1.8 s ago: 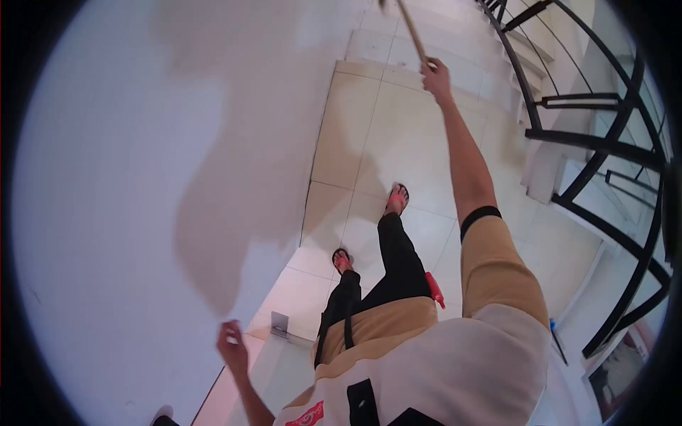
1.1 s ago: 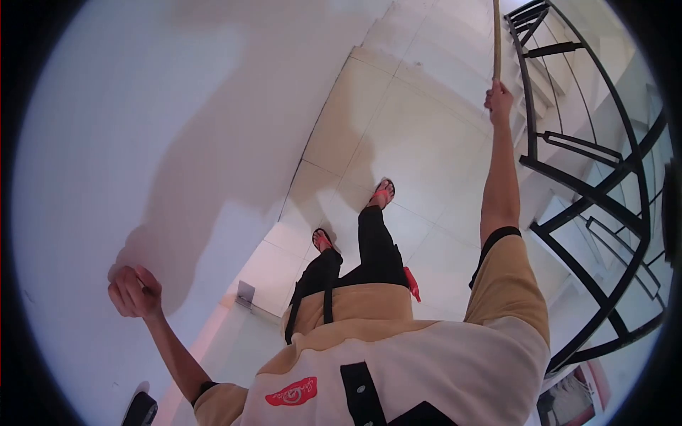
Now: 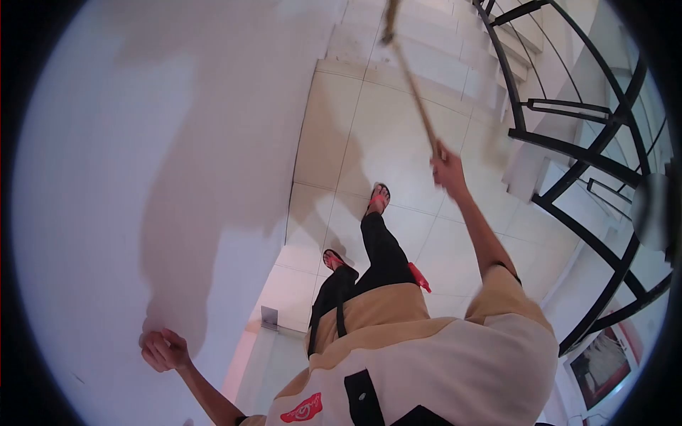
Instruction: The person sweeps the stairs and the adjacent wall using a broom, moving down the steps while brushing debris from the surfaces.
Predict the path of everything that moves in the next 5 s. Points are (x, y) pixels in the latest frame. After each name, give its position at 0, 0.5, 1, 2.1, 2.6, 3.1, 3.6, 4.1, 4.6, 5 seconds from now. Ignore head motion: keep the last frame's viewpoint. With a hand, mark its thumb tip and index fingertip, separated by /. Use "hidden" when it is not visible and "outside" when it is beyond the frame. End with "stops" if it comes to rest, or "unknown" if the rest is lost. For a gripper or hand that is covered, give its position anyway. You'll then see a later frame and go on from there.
straw broom with wooden handle: (405, 68) (376, 67) (471, 242) (399, 247) (461, 123) (433, 311) (548, 158) (485, 223) (508, 110) (418, 37)
left hand: (159, 328)/(156, 332) (162, 330)/(159, 334) (163, 324)/(162, 336) (268, 184)/(266, 192) (273, 184)/(267, 190) (314, 171)/(308, 176) (410, 199)/(400, 203) (347, 213)/(340, 221) (325, 166)/(323, 174) (293, 152)/(295, 160)
right hand: (432, 161)/(436, 142) (389, 124)/(392, 115) (442, 292)/(442, 291) (372, 245)/(374, 247) (413, 233)/(427, 221) (417, 308)/(416, 311) (509, 223)/(513, 213) (467, 225)/(467, 227) (490, 177)/(493, 173) (431, 90)/(428, 93)

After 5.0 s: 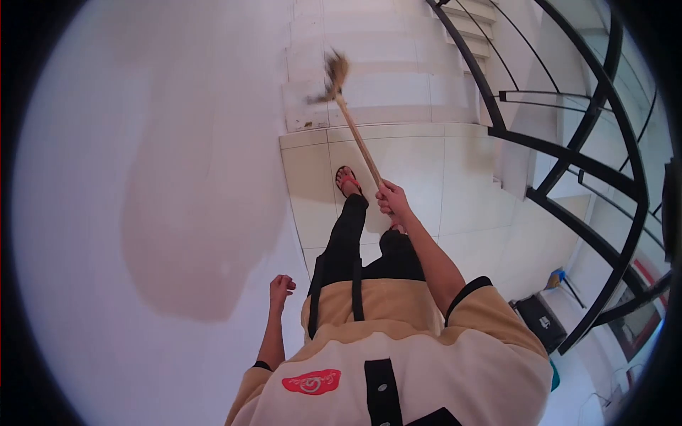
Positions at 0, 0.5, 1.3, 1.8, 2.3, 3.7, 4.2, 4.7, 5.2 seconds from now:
straw broom with wooden handle: (352, 126) (325, 170) (471, 69) (389, 98) (290, 38) (418, 11) (304, 63) (308, 62) (361, 68)
left hand: (286, 276)/(291, 279) (296, 266)/(301, 269) (346, 182)/(322, 183) (319, 177)/(299, 175) (287, 179)/(273, 180) (302, 175)/(288, 177) (295, 177)/(283, 180) (294, 178)/(282, 180) (301, 172)/(287, 173)
right hand: (380, 188)/(379, 190) (366, 184)/(369, 195) (478, 115)/(484, 105) (385, 134)/(388, 136) (298, 69)/(293, 70) (423, 61)/(431, 58) (323, 107)/(322, 110) (333, 106)/(333, 107) (384, 87)/(381, 89)

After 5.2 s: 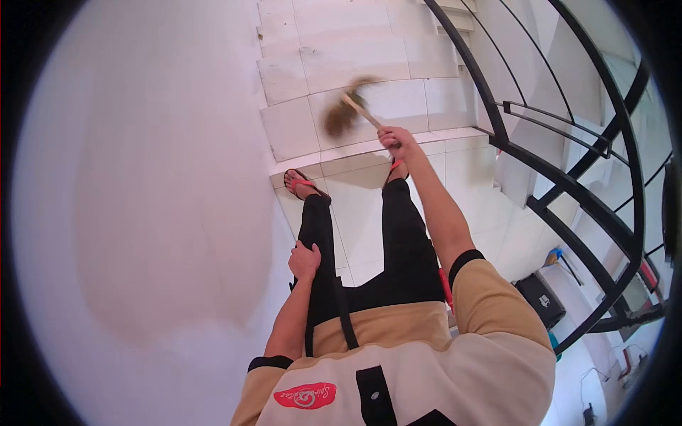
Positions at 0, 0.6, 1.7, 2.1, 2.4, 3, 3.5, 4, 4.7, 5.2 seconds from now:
straw broom with wooden handle: (360, 111) (409, 122) (464, 110) (418, 1) (451, 20) (284, 56) outside outside (275, 41) (275, 37)
left hand: (314, 246)/(300, 246) (321, 236)/(307, 236) (273, 152)/(261, 156) (311, 93)/(294, 94) (313, 88)/(293, 83) (282, 137)/(268, 134) (271, 141)/(260, 140) stops
right hand: (389, 134)/(385, 135) (401, 160)/(405, 156) (450, 140)/(452, 141) (449, 61)/(450, 56) (468, 67)/(469, 62) (284, 87)/(285, 88) (293, 0)/(293, 4) outside (299, 72)/(300, 75) (297, 64)/(296, 65)

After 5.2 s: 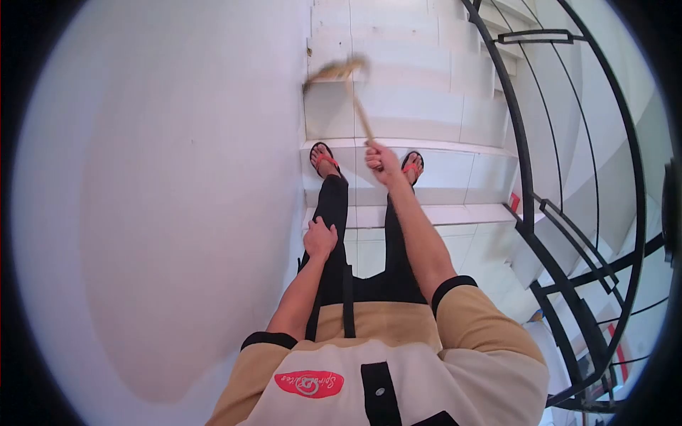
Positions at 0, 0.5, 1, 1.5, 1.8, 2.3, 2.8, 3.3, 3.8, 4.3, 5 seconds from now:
straw broom with wooden handle: (355, 100) (429, 125) (505, 133) (497, 56) (522, 116) (415, 14) (482, 15) (459, 58) outside outside outside
left hand: (332, 226)/(320, 223) (340, 224)/(326, 221) (369, 201)/(351, 197) (391, 165)/(376, 148) (369, 136)/(355, 119) (342, 123)/(326, 110) (351, 109)/(331, 101) (368, 113)/(347, 107) (338, 112)/(320, 109) (340, 109)/(323, 108) (360, 109)/(343, 106)
right hand: (375, 146)/(373, 147) (434, 149)/(432, 151) (487, 163)/(489, 164) (515, 149)/(521, 133) (520, 174)/(524, 165) (440, 61)/(437, 62) (495, 64)/(498, 56) (449, 84)/(451, 84) (342, 24)/(344, 26) outside outside

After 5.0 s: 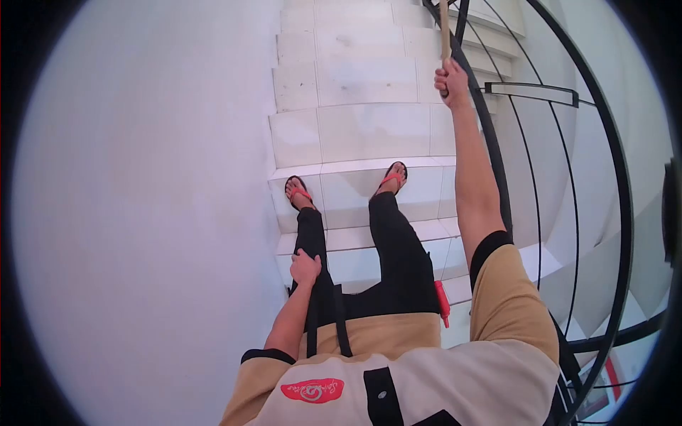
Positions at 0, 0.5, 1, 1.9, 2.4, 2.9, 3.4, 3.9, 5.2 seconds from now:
straw broom with wooden handle: (444, 23) (450, 38) (331, 158) (324, 171) (392, 87) (380, 124) (365, 124) (293, 99) (317, 153)
left hand: (316, 257)/(300, 255) (315, 257)/(299, 254) (304, 258)/(289, 255) (298, 249)/(285, 248) (399, 157)/(389, 146) (361, 143)/(359, 142) (311, 161)/(305, 160) (266, 161)/(259, 160) (285, 162)/(281, 160)
right hand: (447, 55)/(445, 55) (449, 92)/(448, 91) (339, 177)/(338, 179) (316, 212)/(318, 209) (420, 217)/(418, 207) (633, 264)/(638, 256) (633, 264)/(635, 262) (636, 261)/(639, 256) (632, 269)/(634, 268)

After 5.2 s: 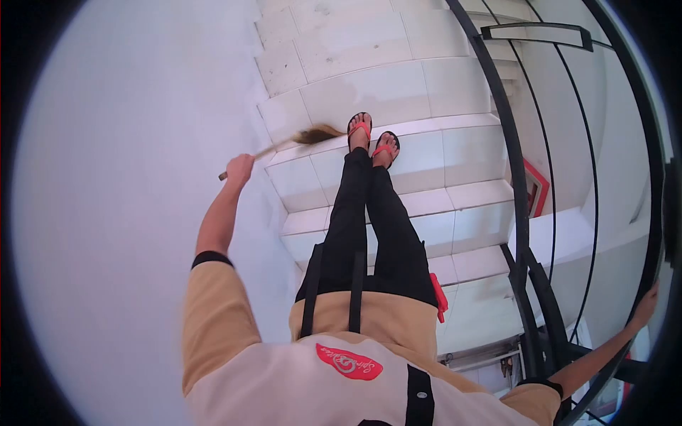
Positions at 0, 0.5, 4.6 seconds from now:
straw broom with wooden handle: (279, 145) (369, 10) hidden
left hand: (248, 161)/(245, 159) (340, 73)/(337, 72) unknown

